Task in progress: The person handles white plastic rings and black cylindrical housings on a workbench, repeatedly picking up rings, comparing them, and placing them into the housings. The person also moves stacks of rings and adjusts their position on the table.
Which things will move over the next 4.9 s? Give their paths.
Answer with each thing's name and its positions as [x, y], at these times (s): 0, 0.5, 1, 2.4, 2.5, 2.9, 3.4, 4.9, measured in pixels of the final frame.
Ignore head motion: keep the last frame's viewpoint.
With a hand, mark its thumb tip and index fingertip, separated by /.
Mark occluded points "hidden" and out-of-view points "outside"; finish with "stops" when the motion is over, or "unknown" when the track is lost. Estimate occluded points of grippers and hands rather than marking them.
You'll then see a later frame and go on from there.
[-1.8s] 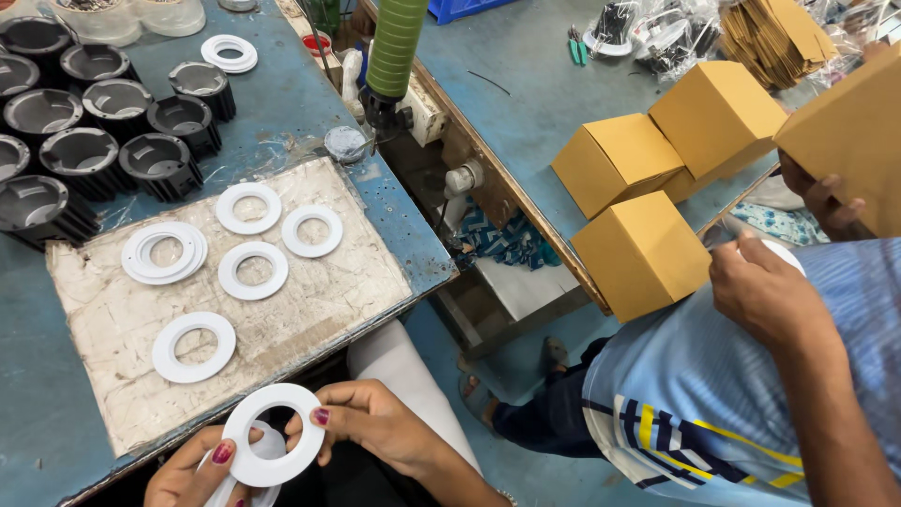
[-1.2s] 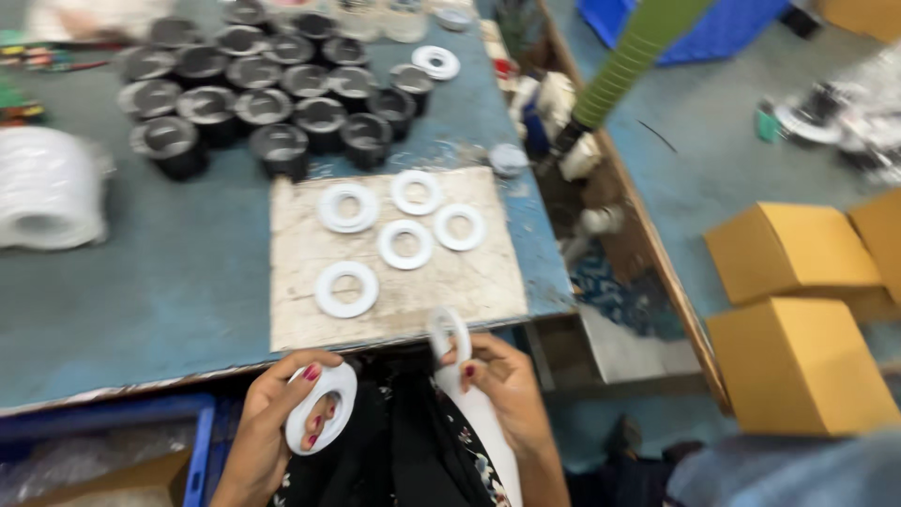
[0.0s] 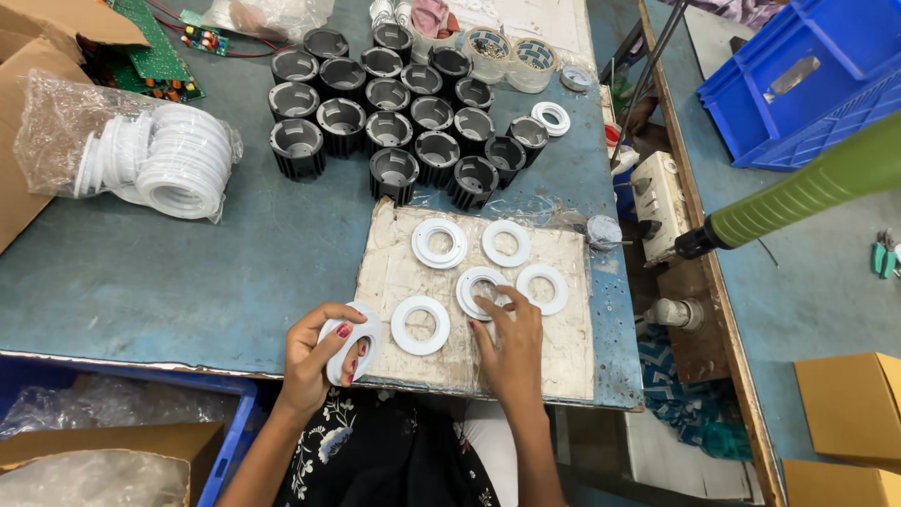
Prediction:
white plastic ring: [483, 293] [479, 289] [479, 289] [479, 289] [479, 289] [479, 289] [479, 289] [333, 262]
white plastic ring: [351, 346] [318, 318] [357, 351] [253, 234] [258, 234] [211, 251] stops
white plastic ring: hidden [339, 300] [386, 335] [292, 216] [295, 218] [288, 220] stops
white plastic ring: [439, 244] [439, 244] [439, 244] [439, 244] [439, 244] [439, 244] [434, 246] [254, 287]
left hand: [344, 328]/[360, 320] [319, 324]/[317, 262] [372, 338]/[379, 285] [262, 264]/[257, 216] [270, 260]/[259, 214] [298, 249]/[291, 222] [430, 278]/[431, 257] [253, 318]/[233, 299]
right hand: [475, 324]/[483, 298] [499, 331]/[499, 316] [387, 357]/[382, 340] [303, 238]/[291, 224] [302, 244]/[293, 222] [435, 322]/[432, 308] [485, 338]/[478, 330] [337, 295]/[338, 276]

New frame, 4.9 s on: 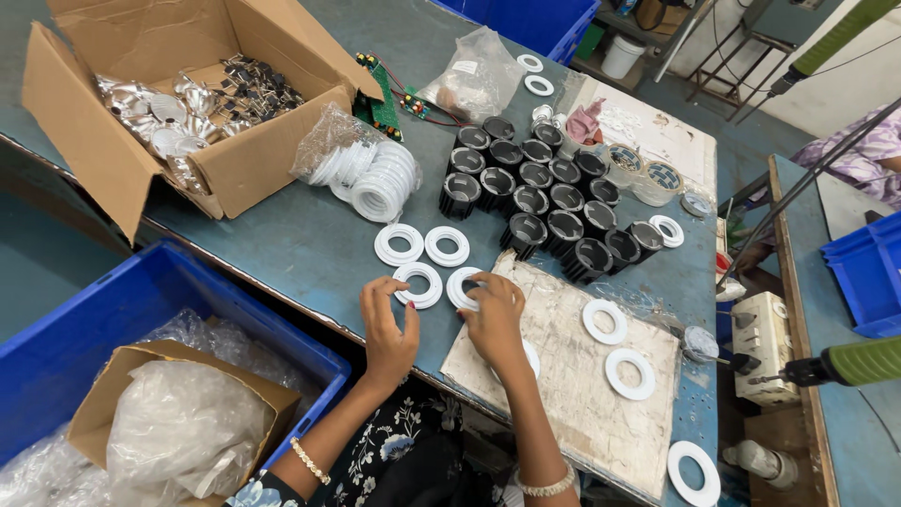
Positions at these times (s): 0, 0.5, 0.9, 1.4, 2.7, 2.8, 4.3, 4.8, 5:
left hand: [410, 306]/[405, 286] [418, 299]/[405, 273] [403, 265]/[391, 249] [403, 264]/[389, 255] [392, 265]/[390, 264] [395, 270]/[393, 267] [503, 379]/[495, 359] [607, 357]/[610, 336] [613, 371]/[619, 358]
right hand: [462, 315]/[468, 300] [471, 310]/[481, 288] [568, 367]/[564, 361] [574, 374]/[563, 369] [575, 371]/[562, 368] [575, 370]/[562, 368] [572, 368]/[558, 367] [576, 373]/[559, 373] [618, 415]/[631, 416]

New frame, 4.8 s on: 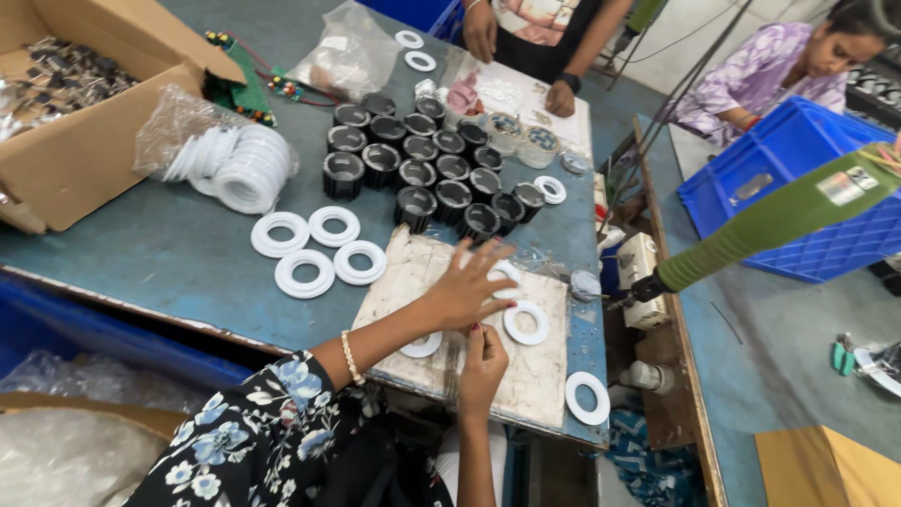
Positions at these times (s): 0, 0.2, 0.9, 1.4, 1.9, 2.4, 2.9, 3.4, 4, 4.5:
white plastic ring: [503, 277] [503, 277] [492, 260] [489, 264] [491, 264] [490, 269] [487, 273] [480, 266] [455, 288] [450, 349]
white plastic ring: [525, 323] [525, 323] [525, 323] [525, 323] [525, 323] [525, 323] [525, 323] [525, 323] [514, 325] [477, 348]
white plastic ring: [587, 399] [587, 399] [603, 394] [519, 122] [528, 78] [520, 80] [511, 23] stops
left hand: [507, 309]/[509, 289] [512, 319]/[518, 307] [487, 232]/[493, 241] [483, 249]/[486, 247] [480, 282]/[489, 272] [476, 291]/[481, 278] [476, 293]/[481, 279] [475, 288]/[473, 271] [451, 261]/[454, 279] [447, 334]/[455, 337]
right hand: [478, 328]/[464, 331] [517, 358]/[529, 357] [581, 393]/[596, 397] [535, 139]/[537, 131] [533, 97]/[555, 82] [528, 97]/[540, 82] [518, 75]/[517, 70] [511, 321]/[531, 307] [527, 340]/[521, 333] [477, 357]/[463, 341]

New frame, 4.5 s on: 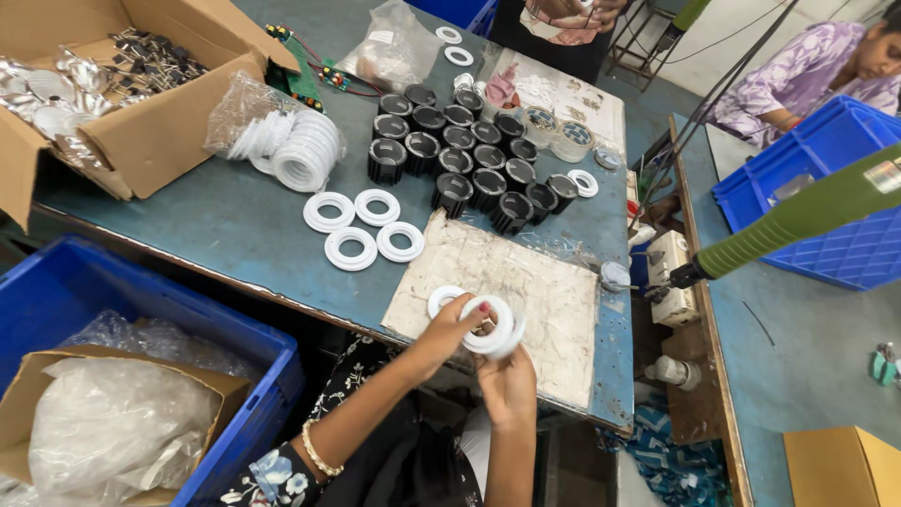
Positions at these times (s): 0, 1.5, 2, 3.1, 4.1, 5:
white plastic ring: [486, 324] [352, 271] [325, 189] [368, 200] [359, 197] [359, 197]
white plastic ring: [448, 303] [448, 303] [448, 303] [448, 303] [445, 297] [432, 283]
white plastic ring: [554, 17] [554, 17] [554, 17] [554, 17] [460, 83] [464, 273]
left hand: [485, 309]/[491, 314] [359, 262]/[351, 226] [339, 219]/[345, 150] [349, 223]/[385, 192] [443, 325]/[437, 302] [417, 265]/[425, 270]
right hand: [510, 334]/[497, 319] [528, 294]/[525, 284] [521, 299]/[517, 291] [518, 295]/[515, 290] [479, 88]/[470, 86] [484, 274]/[476, 269]

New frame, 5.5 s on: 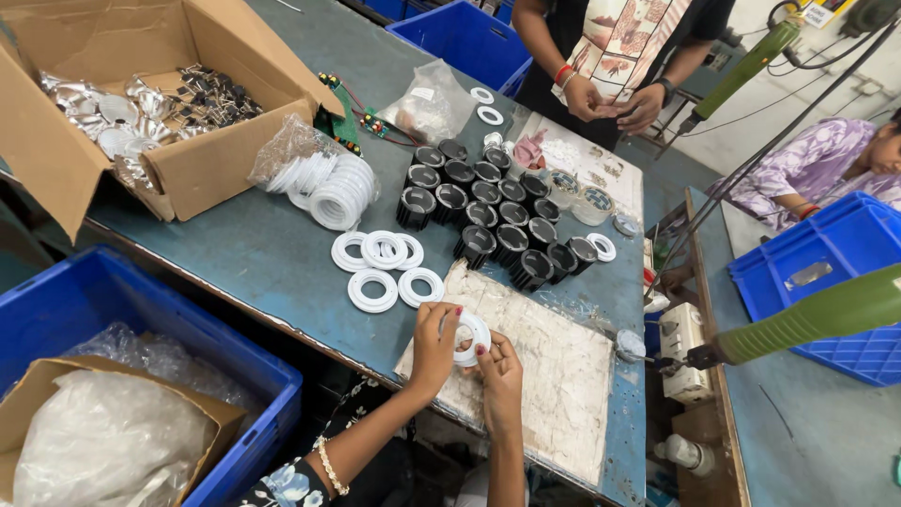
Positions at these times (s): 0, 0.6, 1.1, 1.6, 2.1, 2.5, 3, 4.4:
white plastic ring: [463, 339] [428, 320] [402, 282] stops
white plastic ring: [470, 338] [430, 315] [403, 282] stops
left hand: [457, 312]/[458, 312] [424, 314]/[416, 294] [410, 292]/[391, 265] [402, 323]/[395, 299] [474, 344]/[481, 340] [471, 347]/[478, 346] [472, 348]/[479, 347] [457, 447]/[460, 414]
right hand: [481, 346]/[477, 332] [441, 328]/[448, 312] [418, 273]/[421, 271] [445, 279]/[454, 280] outside outside outside/[539, 506] [562, 374]/[555, 371]

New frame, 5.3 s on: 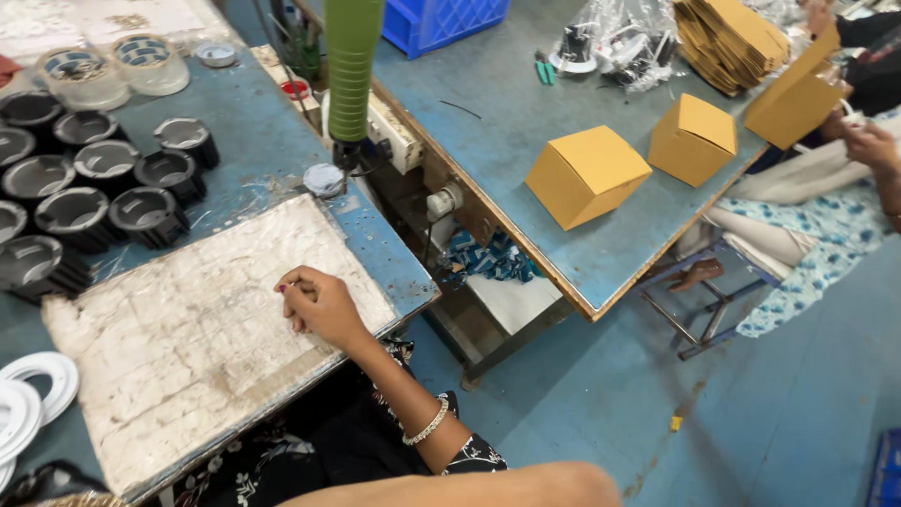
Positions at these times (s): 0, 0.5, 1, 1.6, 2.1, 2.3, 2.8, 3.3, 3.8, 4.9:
clear bag of white rings: outside outside outside outside outside outside outside outside outside [109, 370]
right hand: [285, 290]/[278, 293] [289, 290]/[281, 294] [287, 288]/[280, 292] [270, 299]/[262, 302] [273, 314]/[269, 315] [282, 312]/[277, 311] [279, 301]/[276, 300] [276, 287]/[278, 285] [283, 288]/[278, 290] [177, 387]/[173, 308]

